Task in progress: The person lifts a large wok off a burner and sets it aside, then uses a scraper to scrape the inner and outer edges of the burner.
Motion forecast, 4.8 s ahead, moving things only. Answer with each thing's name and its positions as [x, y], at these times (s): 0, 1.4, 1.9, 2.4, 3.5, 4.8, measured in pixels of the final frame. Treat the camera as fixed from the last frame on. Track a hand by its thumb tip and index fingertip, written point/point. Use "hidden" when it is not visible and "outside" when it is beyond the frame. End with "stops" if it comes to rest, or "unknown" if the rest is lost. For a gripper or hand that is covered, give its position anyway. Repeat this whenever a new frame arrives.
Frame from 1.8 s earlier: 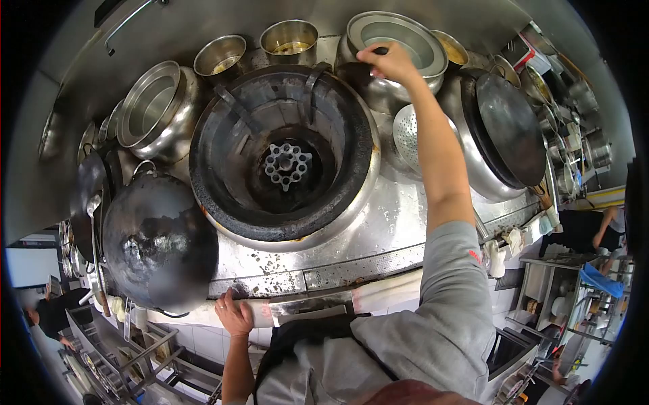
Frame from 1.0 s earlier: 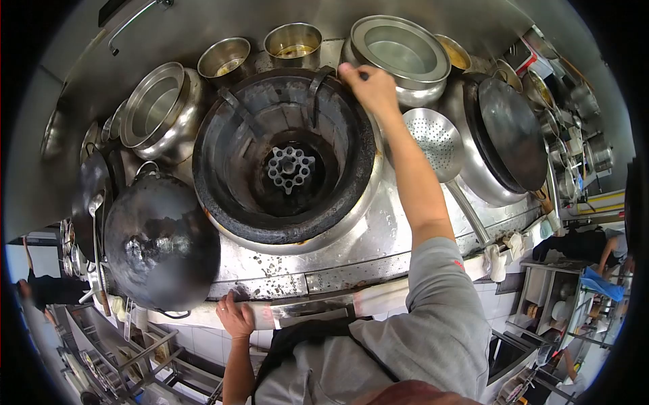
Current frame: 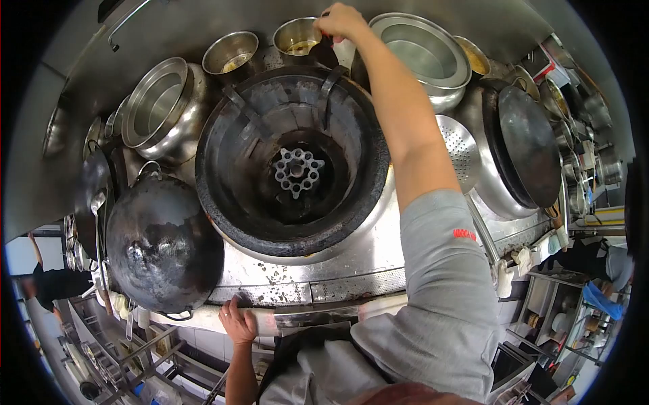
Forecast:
metal scraper with black handle: [326, 43] [319, 43] [363, 98] [353, 90] [262, 69] [304, 77]
right hand: [318, 31]/[327, 32] [307, 25]/[316, 22] [362, 103]/[367, 92] [327, 106]/[331, 101] [281, 79]/[279, 77] [276, 95]/[276, 93]

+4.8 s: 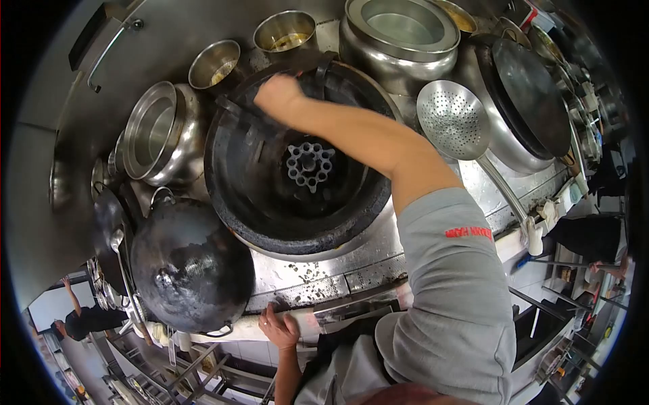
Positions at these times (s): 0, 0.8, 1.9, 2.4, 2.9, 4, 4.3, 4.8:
metal scraper with black handle: [294, 70] [277, 49] [345, 66] [357, 62] [406, 83] [315, 171] [236, 111] [206, 75]
left hand: [286, 312]/[269, 302] [286, 314]/[269, 303] [287, 315]/[271, 303] [287, 314]/[272, 303] [287, 315]/[272, 303] [274, 336]/[268, 325] [279, 332]/[272, 323] [275, 330]/[270, 319]
right hand: [270, 94]/[270, 92] [280, 49]/[290, 45] [344, 71]/[347, 62] [352, 66]/[355, 60] [401, 76]/[407, 74] [310, 164]/[333, 153] [233, 96]/[242, 90] [196, 68]/[203, 64]

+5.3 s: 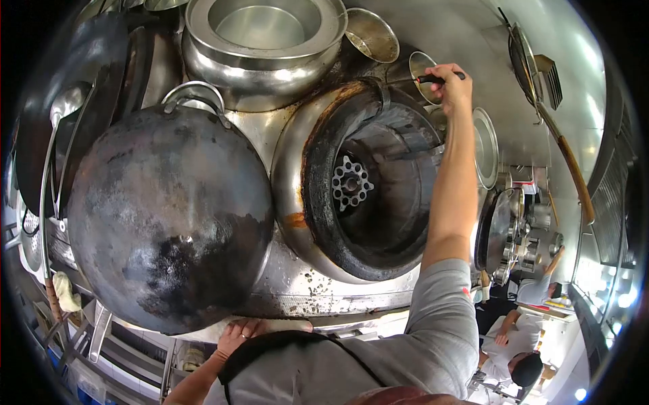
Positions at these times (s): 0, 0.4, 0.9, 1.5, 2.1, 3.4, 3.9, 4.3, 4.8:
metal scraper with black handle: [417, 79] [408, 83] [419, 79] [425, 84] [422, 83] [422, 84] [422, 78] [432, 86] [417, 77]
right hand: [434, 69]/[436, 70] [426, 77]/[428, 77] [439, 72]/[440, 71] [443, 75]/[444, 74] [434, 79]/[433, 76] [434, 71]/[436, 71] [435, 60]/[438, 64] [445, 74]/[448, 79] [427, 61]/[427, 72]

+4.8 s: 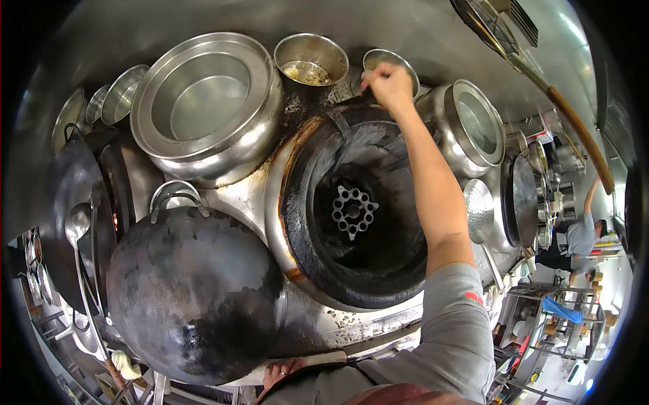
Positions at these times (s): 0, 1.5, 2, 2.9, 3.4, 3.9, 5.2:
metal scraper with black handle: [365, 89] [340, 74] [313, 152] [325, 177] [318, 168] [315, 160] [314, 163]
right hand: [367, 67]/[374, 78] [327, 67]/[339, 74] [301, 150]/[309, 146] [335, 200]/[336, 176] [328, 190]/[330, 170] [330, 184]/[328, 163] [327, 184]/[323, 164]

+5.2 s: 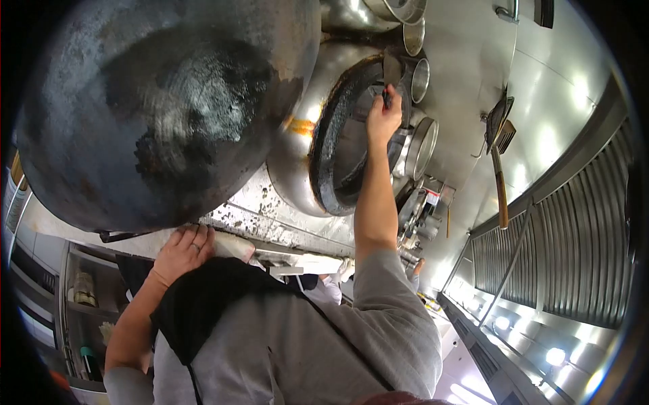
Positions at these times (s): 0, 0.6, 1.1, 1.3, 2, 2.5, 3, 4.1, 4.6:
metal scraper with black handle: [389, 79] [391, 79] [392, 78] [394, 74] [397, 77] [417, 110] [409, 99] [412, 95] [417, 101]
right hand: [381, 95]/[392, 85] [381, 96]/[390, 86] [384, 94]/[394, 84] [388, 91]/[396, 82] [396, 95]/[399, 84] [413, 122]/[421, 115] [404, 108]/[409, 101] [406, 108]/[410, 102] [411, 107]/[414, 101]

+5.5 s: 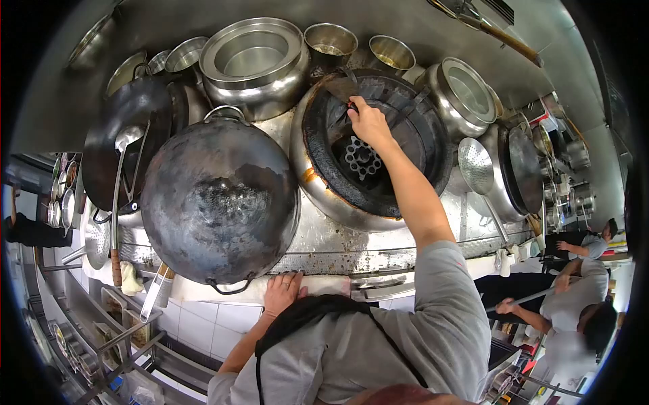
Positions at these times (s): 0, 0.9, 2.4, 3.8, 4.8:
metal scraper with black handle: [346, 96] [328, 88] [325, 73] [335, 62] [331, 67]
right hand: [353, 111]/[356, 99] [331, 102]/[334, 97] [334, 76]/[340, 70] [344, 68]/[348, 63] [336, 68]/[340, 67]

